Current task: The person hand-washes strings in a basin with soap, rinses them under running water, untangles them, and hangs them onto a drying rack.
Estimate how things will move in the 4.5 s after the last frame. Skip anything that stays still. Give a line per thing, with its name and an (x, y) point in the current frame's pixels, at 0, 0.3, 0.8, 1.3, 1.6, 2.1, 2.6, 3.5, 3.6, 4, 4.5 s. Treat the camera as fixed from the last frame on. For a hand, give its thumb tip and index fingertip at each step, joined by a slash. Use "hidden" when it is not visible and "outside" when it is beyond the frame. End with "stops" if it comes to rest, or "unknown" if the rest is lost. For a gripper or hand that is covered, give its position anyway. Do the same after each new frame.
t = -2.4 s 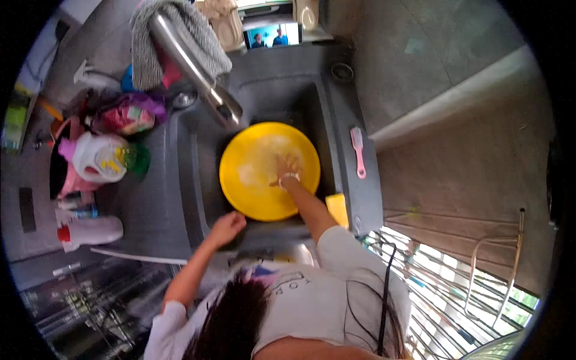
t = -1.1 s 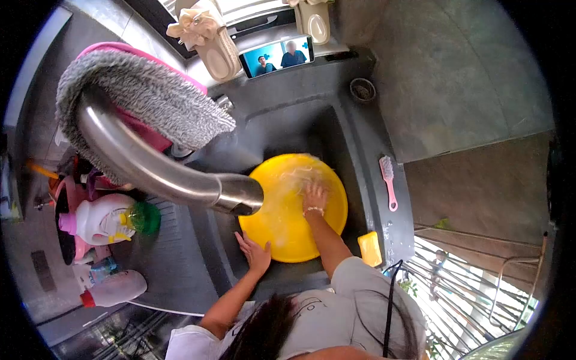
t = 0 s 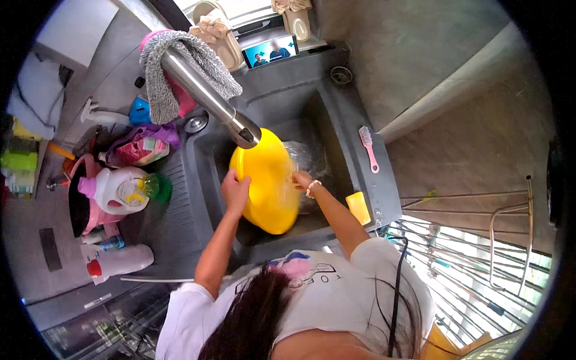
yellow plastic basin: (265, 181) (251, 171) (250, 170) (275, 183) (287, 181) stops
bunch of white strings: (294, 166) (293, 171) (292, 170) (290, 173) (280, 173) (285, 168) (285, 168) (279, 162) (273, 164) (278, 166) (281, 164)
left hand: (246, 178)/(242, 177) (234, 188)/(228, 185) (228, 196)/(222, 198) (239, 195)/(236, 189) (253, 198)/(250, 196) (249, 104)/(240, 90) (260, 124)/(276, 126) (278, 184)/(274, 172) (279, 180)/(274, 168) (274, 181)/(271, 179) (269, 180)/(263, 177)
right hand: (291, 175)/(291, 180) (298, 167)/(292, 170) (295, 181)/(286, 174) (288, 183)/(285, 184) (278, 188)/(281, 183) (312, 202)/(329, 204) (310, 187)/(313, 186) (289, 167)/(293, 156) (282, 179)/(280, 172) (300, 163)/(304, 159) (307, 160)/(308, 160)

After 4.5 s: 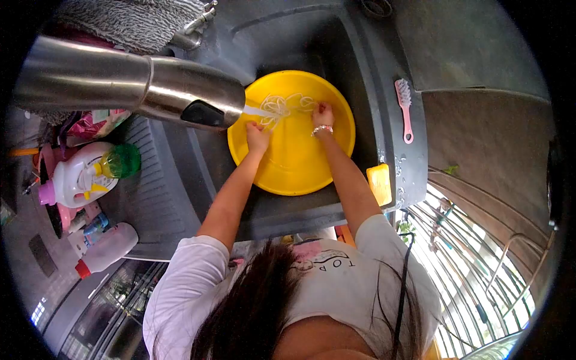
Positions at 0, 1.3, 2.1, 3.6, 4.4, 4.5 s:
bunch of white strings: (281, 109) (281, 104) (286, 108) (282, 162) (246, 249) (239, 263)
left hand: (265, 127)/(257, 124) (272, 127)/(269, 125) (276, 104)/(268, 101) (209, 30)/(205, 9) (247, 180)/(262, 157) (252, 184)/(268, 164)
right hand: (316, 105)/(317, 105) (300, 112)/(305, 107) (292, 124)/(291, 125) (283, 132)/(282, 132) (218, 176)/(216, 159) (183, 211)/(191, 180)

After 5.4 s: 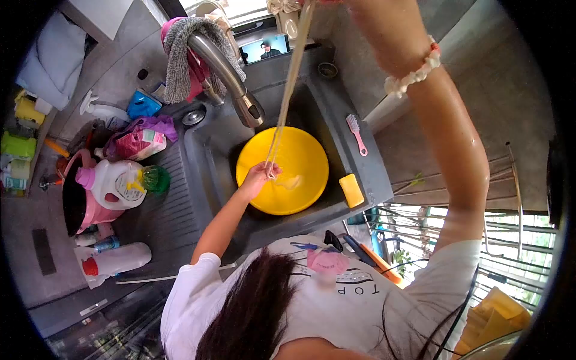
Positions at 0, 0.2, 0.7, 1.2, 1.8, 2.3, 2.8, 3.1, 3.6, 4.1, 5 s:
bunch of white strings: (283, 117) (290, 117) (279, 180) (276, 179) (278, 174) (276, 174) (283, 177) (285, 179) (275, 176) (263, 161) (282, 170)
left hand: (269, 165)/(274, 168) (273, 170)/(279, 176) (275, 172)/(282, 171) (275, 174)/(277, 168) (271, 165)/(274, 165) (273, 171)/(271, 175) (279, 178)/(275, 177) (277, 176)/(279, 181) (269, 174)/(272, 178) (216, 162)/(219, 168) (285, 168)/(285, 151)
right hand: outside (321, 0)/(315, 8) (286, 158)/(291, 153) (275, 174)/(273, 176) (280, 159)/(278, 162) (279, 162)/(278, 165) (279, 166)/(282, 163) (278, 165)/(280, 162) (280, 176)/(285, 174) (303, 155)/(305, 161) (287, 166)/(289, 163)

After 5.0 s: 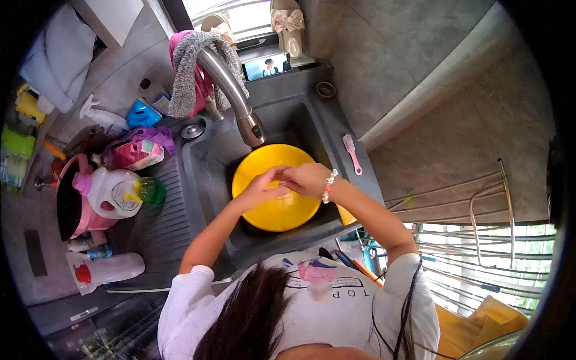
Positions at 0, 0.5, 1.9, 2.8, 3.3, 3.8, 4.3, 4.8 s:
bunch of white strings: (281, 189) (282, 190) (273, 191) (274, 191) (275, 190) (275, 186) (303, 149) (301, 118)
left hand: (284, 187)/(284, 171) (277, 188)/(277, 187) (268, 192)/(268, 193) (274, 184)/(277, 189) (278, 189)/(278, 183) (280, 186)/(275, 181) (277, 196)/(280, 199) (263, 194)/(264, 196)
right hand: (286, 185)/(288, 182) (290, 186)/(295, 184) (300, 178)/(297, 178) (280, 191)/(286, 187) (279, 182)/(286, 179) (282, 178)/(283, 181) (350, 67)/(346, 77) unknown

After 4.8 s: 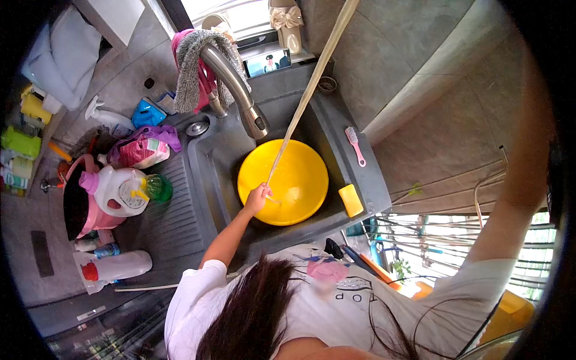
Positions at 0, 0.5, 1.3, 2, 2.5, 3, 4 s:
bunch of white strings: (301, 108) (323, 118) (308, 140) (283, 193) (278, 182) (276, 179) (275, 198)
left hand: (268, 188)/(269, 190) (266, 190)/(267, 194) (267, 198)/(268, 201) (272, 180)/(271, 179) (271, 171)/(269, 169) (261, 177)/(259, 176) (272, 194)/(268, 193)

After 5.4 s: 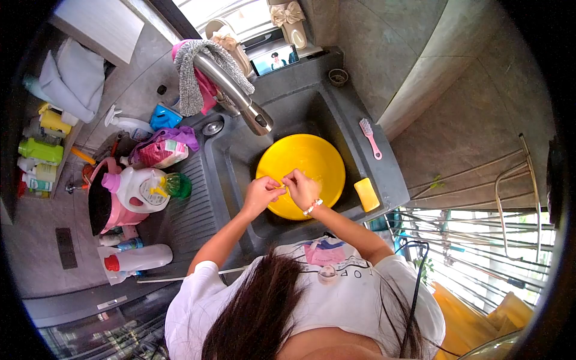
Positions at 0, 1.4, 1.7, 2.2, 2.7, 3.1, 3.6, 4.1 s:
bunch of white strings: (287, 186) (282, 185) (282, 184) (286, 172) (301, 169) (286, 195) (278, 184) (276, 174)
left hand: (284, 190)/(278, 188) (281, 188)/(277, 187) (280, 186)/(279, 184) (201, 169)/(202, 169) (196, 164)/(197, 162) (261, 170)/(262, 165) (262, 169)/(265, 166) (269, 178)/(259, 159)
right hand: (286, 180)/(290, 180) (281, 183)/(286, 183) (283, 183)/(286, 183) (365, 110)/(365, 114) (398, 87)/(395, 87) (291, 169)/(293, 165) (273, 174)/(273, 171) (278, 172)/(278, 170)

